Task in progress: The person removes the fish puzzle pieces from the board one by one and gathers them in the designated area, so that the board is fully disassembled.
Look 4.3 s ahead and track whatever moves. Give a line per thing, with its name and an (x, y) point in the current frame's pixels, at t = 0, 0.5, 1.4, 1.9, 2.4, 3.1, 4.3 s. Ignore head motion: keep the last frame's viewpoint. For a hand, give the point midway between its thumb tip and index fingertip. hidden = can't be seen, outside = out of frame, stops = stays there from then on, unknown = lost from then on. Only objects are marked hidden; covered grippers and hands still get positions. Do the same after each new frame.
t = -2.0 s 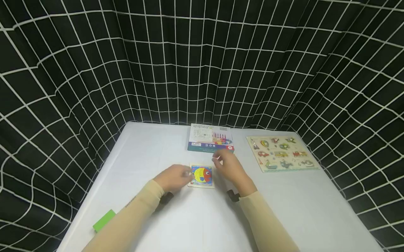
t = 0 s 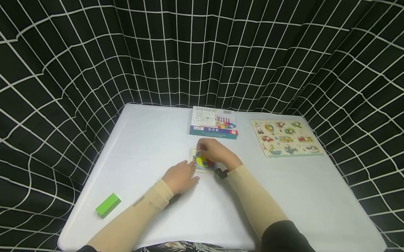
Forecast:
blue corner puzzle piece: (199, 152) (222, 153) hidden hidden hidden (223, 153) (223, 153)
blue, yellow and red fish-back puzzle piece: (205, 155) (205, 155) (204, 153) (202, 152) (203, 151) (232, 153) hidden
right hand: (203, 151) (227, 149) (207, 153) (203, 154) (205, 152) (237, 149) (211, 157)

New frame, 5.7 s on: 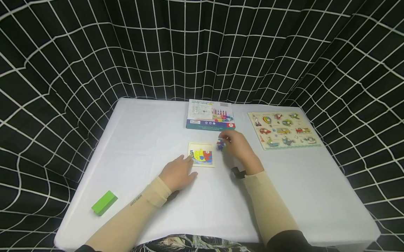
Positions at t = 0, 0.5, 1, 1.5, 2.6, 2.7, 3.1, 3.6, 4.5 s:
blue corner puzzle piece with red spot: (222, 143) (244, 148) stops
striped fish-tail puzzle piece: (194, 154) (194, 154) (194, 154) (194, 154) (193, 153) (193, 153) (194, 153) (195, 151) (223, 154)
right hand: (225, 140) (249, 146) (248, 144) (201, 150) (196, 154) (196, 154) (198, 152) (202, 148) (230, 153)

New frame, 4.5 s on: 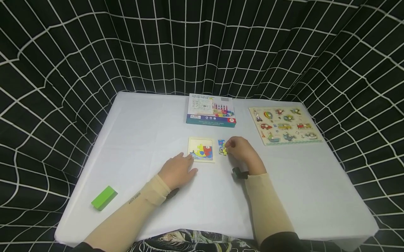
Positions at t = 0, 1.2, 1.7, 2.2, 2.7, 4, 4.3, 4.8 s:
yellow fish-body puzzle piece: (201, 150) (201, 148) (203, 147) (225, 140) (234, 152) hidden hidden hidden
right hand: (230, 149) (205, 149) (208, 148) (230, 137) (241, 149) (210, 151) (210, 152) (213, 149)

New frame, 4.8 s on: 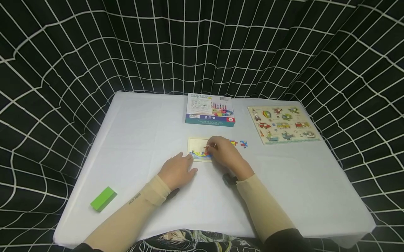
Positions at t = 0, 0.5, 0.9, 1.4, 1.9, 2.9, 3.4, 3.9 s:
red fish-face puzzle piece: (208, 148) (244, 150) (244, 152) stops
light blue corner puzzle piece: (194, 155) (194, 155) (194, 155) (194, 155) (193, 154) (205, 146) (224, 159) (222, 161)
right hand: (212, 149) (250, 147) (251, 151) (250, 153) (200, 153) (210, 143) (230, 156) (227, 157)

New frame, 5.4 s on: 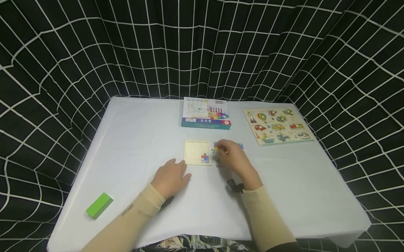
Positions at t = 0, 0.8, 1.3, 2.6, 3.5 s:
yellow and blue fish-belly puzzle piece: (216, 149) (230, 162) hidden hidden hidden
red and blue corner puzzle piece: (205, 158) (205, 158) (205, 158) (206, 158) (226, 150)
right hand: (220, 150) (235, 163) (219, 159) (207, 162) (226, 149)

